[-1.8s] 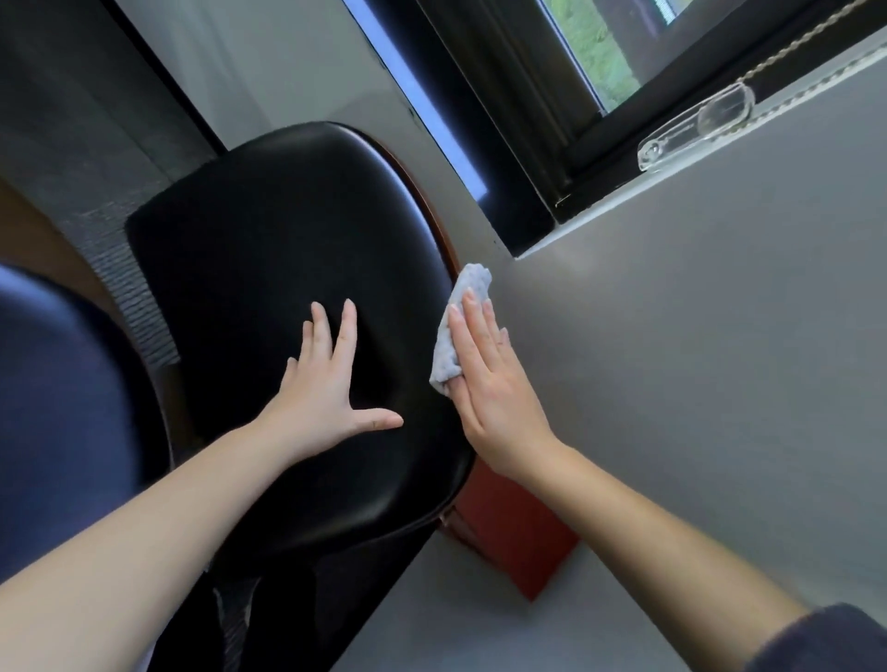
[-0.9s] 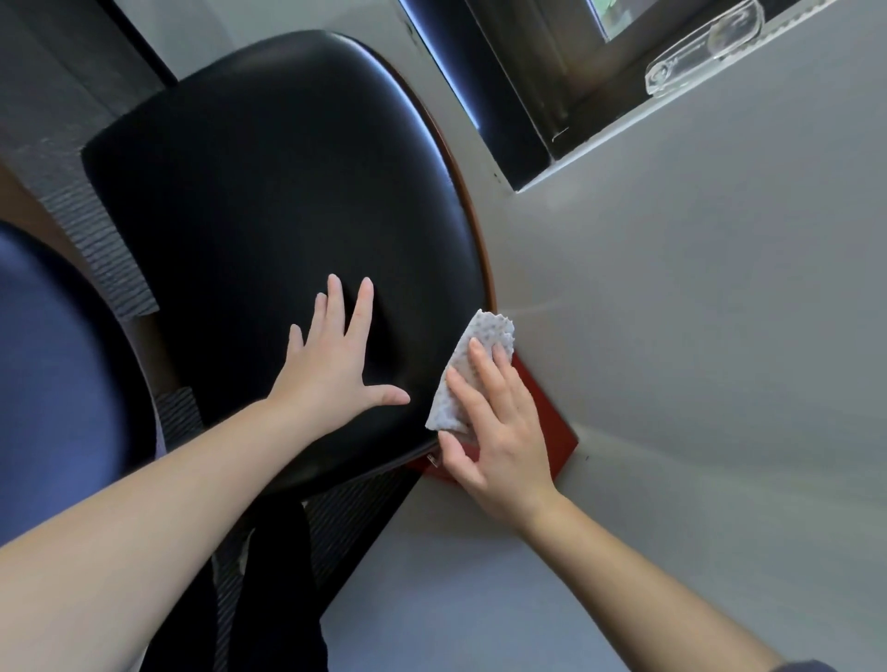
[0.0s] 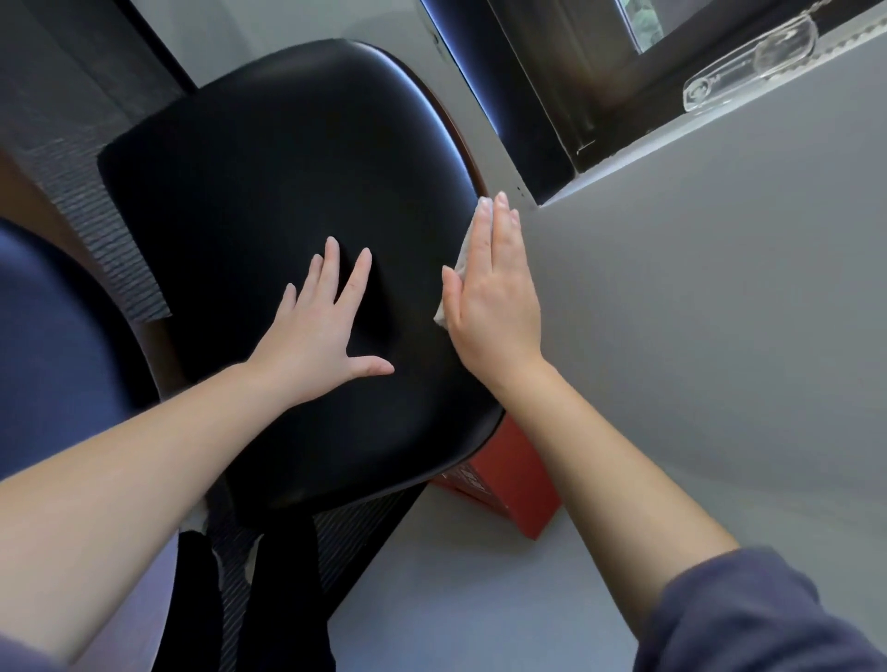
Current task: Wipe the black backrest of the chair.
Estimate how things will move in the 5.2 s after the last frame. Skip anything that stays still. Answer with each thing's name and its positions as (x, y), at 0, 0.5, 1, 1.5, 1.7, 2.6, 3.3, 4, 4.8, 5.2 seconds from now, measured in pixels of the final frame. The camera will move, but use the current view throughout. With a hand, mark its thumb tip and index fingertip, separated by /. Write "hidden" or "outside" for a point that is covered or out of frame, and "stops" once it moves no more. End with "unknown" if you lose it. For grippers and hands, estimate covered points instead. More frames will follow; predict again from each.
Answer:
small folded gray dotted cloth: (459, 270) (404, 198) (344, 121) (280, 38) (309, 84) (429, 280) (404, 408) (381, 245) (287, 49) hidden
left hand: (396, 365)/(361, 247) (353, 290)/(304, 167) (338, 288)/(283, 167) (343, 289)/(279, 176) (341, 290)/(280, 181) (397, 425)/(349, 313) (380, 461)/(339, 355) (366, 359)/(316, 265) (341, 299)/(272, 197) (314, 311)/(248, 214)
right hand: (454, 265)/(490, 208) (391, 139)/(424, 70) (287, 80)/(297, 45) (302, 98)/(297, 56) (304, 79)/(292, 38) (462, 328)/(405, 292) (439, 446)/(392, 423) (412, 284)/(362, 247) (313, 88)/(306, 43) (240, 104)/(236, 70)

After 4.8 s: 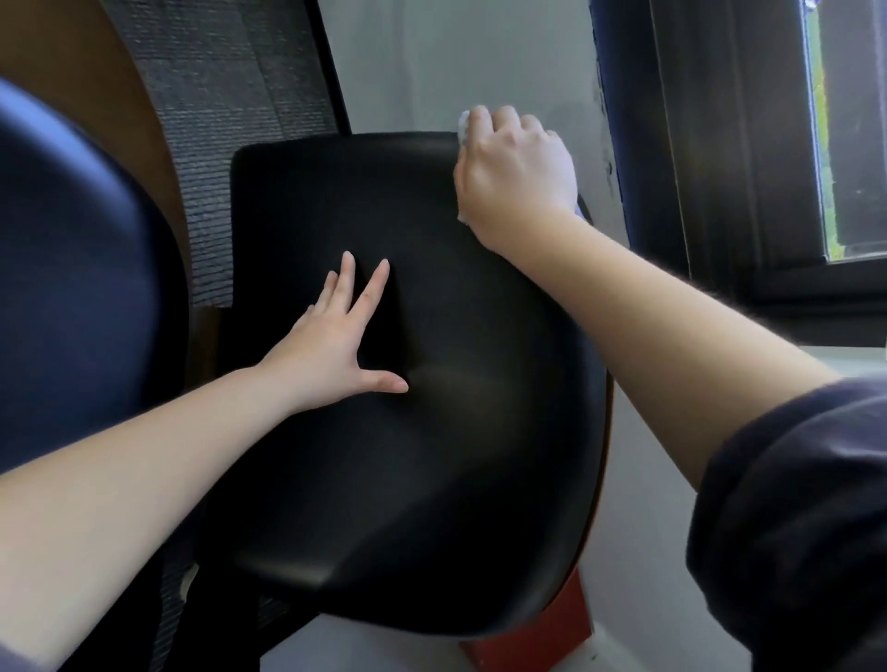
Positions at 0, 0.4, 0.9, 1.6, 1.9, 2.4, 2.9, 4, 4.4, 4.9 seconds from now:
small folded gray dotted cloth: (464, 132) hidden hidden hidden hidden hidden hidden (421, 574) (538, 550) (524, 411)
left hand: (411, 387)/(385, 258) (375, 382)/(353, 263) (319, 394)/(295, 290) (259, 409)/(247, 321) (222, 437)/(227, 358) (149, 476)/(176, 407) (100, 504)/(137, 431) (257, 535)/(292, 454) (339, 529)/(368, 447) (445, 487)/(444, 375)
right hand: (471, 174)/(484, 132) (392, 159)/(402, 128) (288, 144)/(304, 130) (228, 229)/(253, 228) (222, 317)/(239, 303) (207, 456)/(224, 441) (221, 579)/(225, 569) (441, 632)/(414, 619) (585, 570)/(505, 575) (535, 446)/(500, 397)

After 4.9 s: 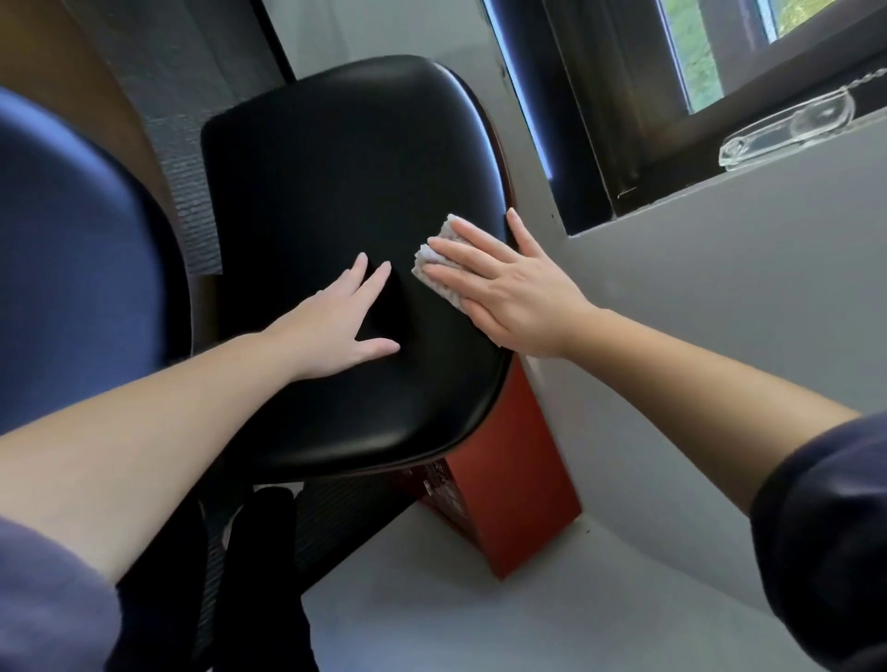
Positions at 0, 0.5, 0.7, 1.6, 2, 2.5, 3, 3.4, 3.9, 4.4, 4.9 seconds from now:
small folded gray dotted cloth: (449, 266) (407, 99) (389, 71) (399, 316) (382, 394) (353, 146) (330, 89) (335, 250) (345, 391) (360, 445) (336, 351)
left hand: (400, 344)/(387, 258) (399, 317)/(366, 213) (397, 318)/(360, 210) (371, 411)/(351, 293) (338, 424)/(336, 311) (344, 353)/(330, 249) (326, 326)/(315, 228) (319, 382)/(315, 284) (305, 437)/(311, 337) (294, 459)/(305, 367) (294, 440)/(304, 353)
right hand: (461, 291)/(430, 260) (406, 135)/(384, 85) (397, 95)/(383, 53) (413, 355)/(387, 326) (408, 432)/(364, 413) (368, 181)/(340, 136) (342, 124)/(321, 77) (341, 288)/(311, 255) (362, 425)/(341, 405) (391, 476)/(346, 471) (351, 385)/(326, 341)

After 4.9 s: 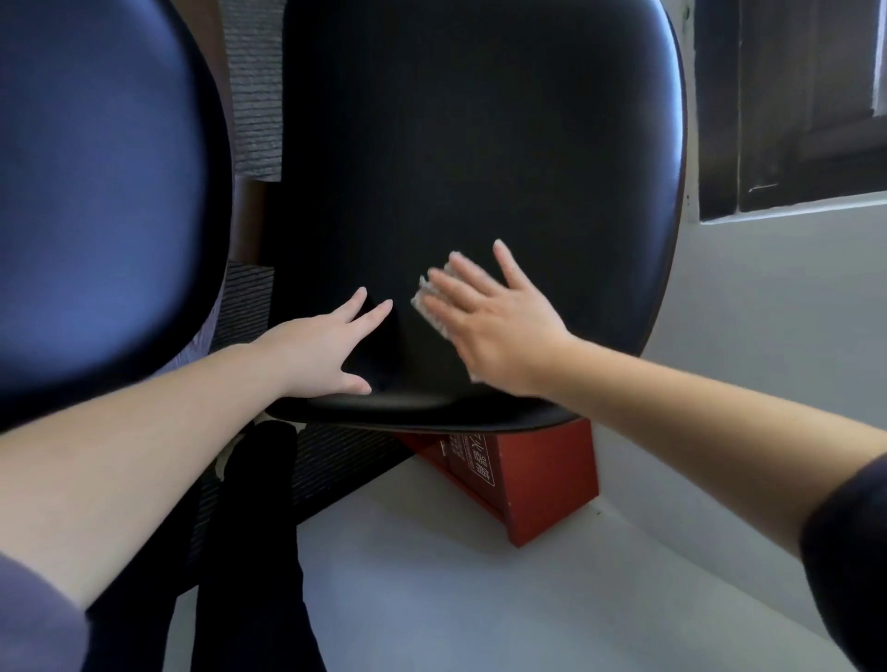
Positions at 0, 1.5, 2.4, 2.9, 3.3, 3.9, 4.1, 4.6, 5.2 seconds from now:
small folded gray dotted cloth: (439, 298) (408, 102) (361, 384) (351, 263) (370, 73) outside outside (314, 184) (310, 311)
left hand: (369, 387)/(390, 293) (408, 279)/(376, 194) (329, 381)/(319, 286) (339, 335)/(324, 246) (358, 295)/(345, 198) (357, 274)/(344, 175) (354, 274)/(339, 175) (324, 311)/(304, 229) (297, 362)/(288, 273)
right hand: (453, 339)/(427, 285) (406, 149)/(378, 100) (390, 417)/(342, 404) (375, 280)/(335, 254) (382, 104)/(356, 53) (382, 32)/outside (364, 32)/outside (321, 214)/(291, 179) (324, 339)/(289, 314)

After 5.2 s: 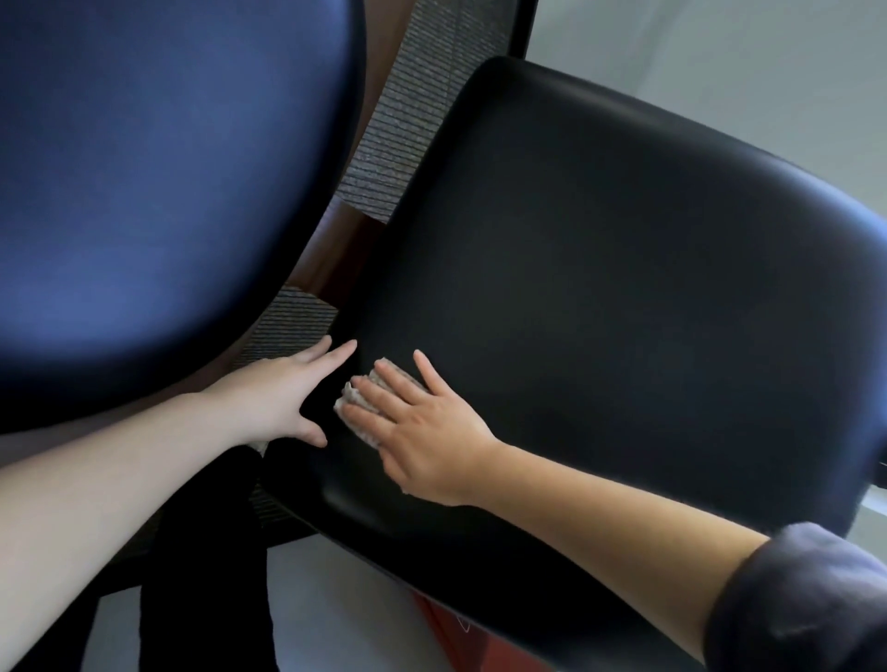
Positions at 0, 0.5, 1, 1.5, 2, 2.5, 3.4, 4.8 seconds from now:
small folded gray dotted cloth: (371, 402) (335, 469) (399, 345) (498, 178) (534, 106) (505, 57) (374, 222) (264, 479)
left hand: (325, 443)/(355, 334) (294, 438)/(346, 351) (344, 414)/(366, 330) (393, 371)/(414, 277) (421, 335)/(444, 241) (282, 253)/(320, 184) (287, 262)/(307, 191) (165, 359)/(183, 275)
right hand: (377, 444)/(345, 394) (355, 509)/(305, 474) (411, 379)/(382, 327) (490, 217)/(488, 154) (522, 148)/(531, 82) (491, 93)/(512, 53) (368, 248)/(377, 232) (286, 507)/(254, 505)

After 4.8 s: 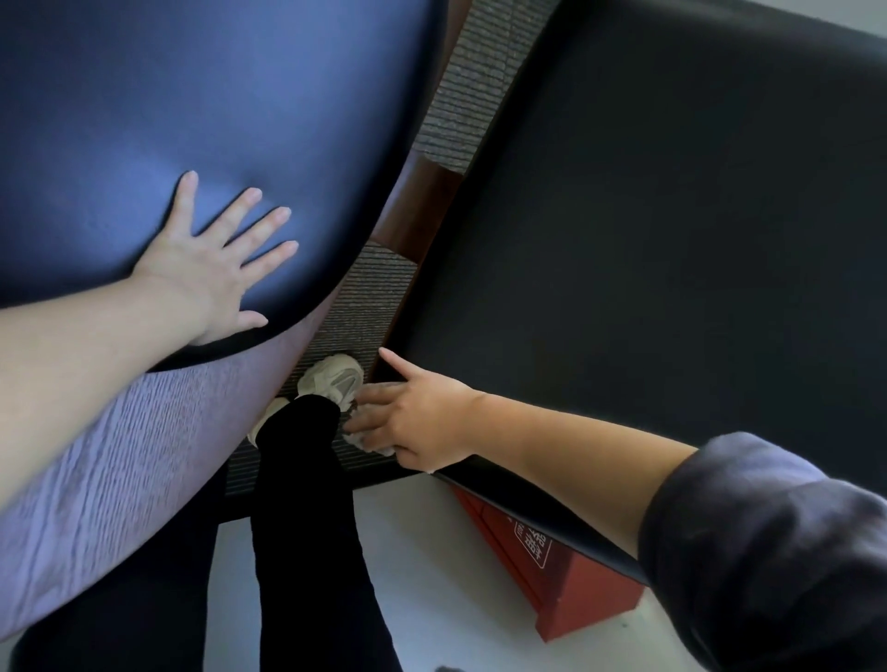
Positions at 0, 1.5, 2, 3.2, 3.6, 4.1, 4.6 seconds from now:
small folded gray dotted cloth: (366, 420) (627, 280) (809, 437) (775, 606) (782, 592) (683, 596) (601, 554)
left hand: (279, 309)/(290, 229) (536, 271)/(522, 258) (821, 376)/(790, 366) (820, 582)/(879, 547) (813, 577)/(874, 539) (823, 585)/(877, 542) (751, 584)/(821, 513)
right hand: (388, 444)/(357, 442) (666, 255)/(655, 213) outside/(843, 384) (770, 629)/(796, 594) (772, 616)/(793, 579) (685, 601)/(709, 575) (608, 564)/(622, 538)

